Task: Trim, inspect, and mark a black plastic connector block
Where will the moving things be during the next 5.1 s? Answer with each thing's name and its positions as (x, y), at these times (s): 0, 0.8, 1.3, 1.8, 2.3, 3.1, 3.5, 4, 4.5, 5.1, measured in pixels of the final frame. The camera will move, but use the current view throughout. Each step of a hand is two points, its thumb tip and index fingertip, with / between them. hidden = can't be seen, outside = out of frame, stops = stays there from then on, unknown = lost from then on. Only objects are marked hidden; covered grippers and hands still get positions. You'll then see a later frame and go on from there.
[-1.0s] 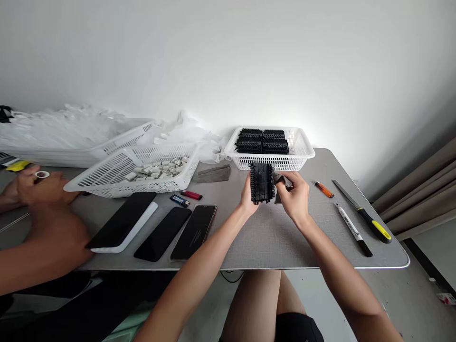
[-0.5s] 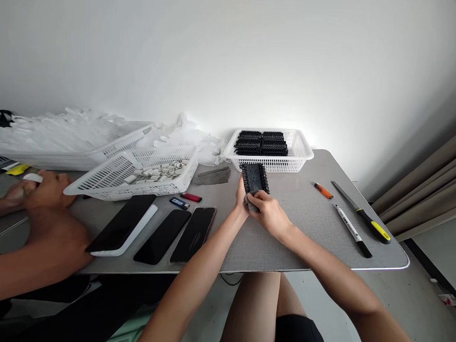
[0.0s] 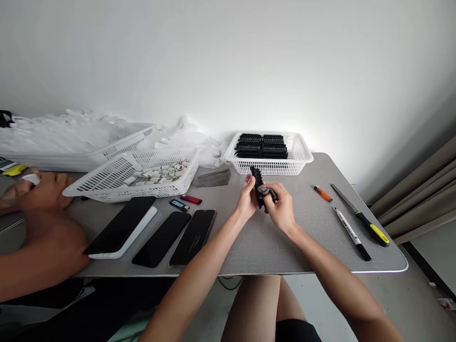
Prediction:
black plastic connector block: (258, 187) (265, 193) (244, 179) (254, 188) (265, 196) (250, 183) (253, 185) (253, 180) (264, 177) (270, 180)
crumpled gray sandpaper piece: (266, 195) (282, 186) (269, 204) (281, 185) (273, 187) (257, 201) (258, 199) (275, 190) (283, 185) (292, 180)
left hand: (253, 176)/(259, 178) (269, 184)/(264, 177) (245, 171)/(241, 170) unknown
right hand: (267, 195)/(259, 188) (280, 187)/(275, 180) (270, 204)/(265, 206) (281, 183)/(275, 173) (274, 189)/(265, 178) (264, 209)/(249, 203) (266, 203)/(253, 196) (277, 187)/(271, 182) (284, 178)/(285, 179) (291, 180)/(289, 172)

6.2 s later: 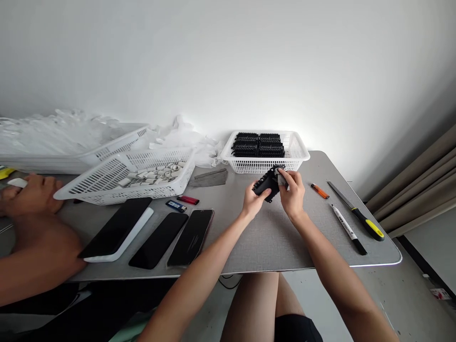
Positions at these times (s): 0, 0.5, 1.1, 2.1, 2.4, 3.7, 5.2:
black plastic connector block: (268, 183) (272, 184) (266, 176) (262, 193) (260, 191) (264, 192) (264, 192)
crumpled gray sandpaper piece: (282, 180) (289, 175) (288, 181) (278, 183) (276, 185) (273, 188) (275, 190)
left hand: (272, 188)/(265, 183) (274, 191)/(268, 186) (264, 187)/(251, 170) (260, 177)/(259, 176) (256, 177)/(255, 176) (261, 180)/(267, 175) (256, 177)/(263, 183)
right hand: (284, 181)/(278, 170) (292, 176)/(287, 168) (287, 175)/(286, 172) (279, 184)/(275, 177) (276, 188)/(272, 185) (270, 191)/(264, 183) (273, 193)/(267, 188)

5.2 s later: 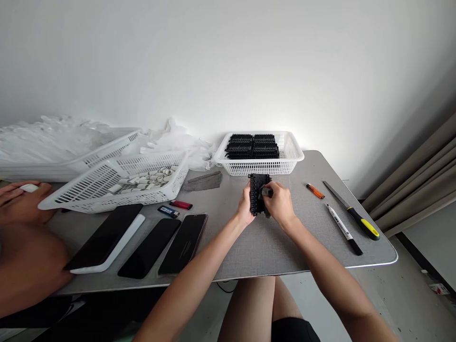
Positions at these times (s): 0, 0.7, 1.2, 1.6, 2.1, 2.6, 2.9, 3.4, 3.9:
black plastic connector block: (259, 194) (252, 187) (254, 185) (254, 188) (257, 191) stops
crumpled gray sandpaper piece: (267, 193) (307, 208) stops
white marker with black cap: (343, 229) (341, 217) (339, 209) (300, 182) (281, 195) (279, 193) (279, 193) (284, 192) (283, 208)
left hand: (250, 180)/(257, 185) (242, 179)/(253, 177) (243, 177)/(255, 176) (243, 179)/(258, 180) (242, 182)/(262, 184) stops
right hand: (268, 195)/(262, 190) (317, 221)/(315, 200) (339, 216)/(331, 207) (283, 192)/(283, 194) (265, 199)/(271, 205) (264, 198)/(270, 204) (264, 198)/(271, 204) (272, 192)/(277, 201) (268, 201)/(270, 203)

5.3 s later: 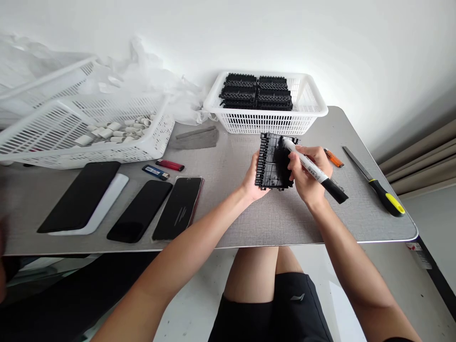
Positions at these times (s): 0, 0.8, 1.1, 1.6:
black plastic connector block: (275, 161) (268, 158) (265, 157) (288, 189)
white marker with black cap: (315, 171) (358, 185) (351, 186) (374, 203)
right hand: (292, 155)/(294, 153) (350, 189)/(347, 175) (352, 201)/(344, 186) (328, 184)/(320, 170)

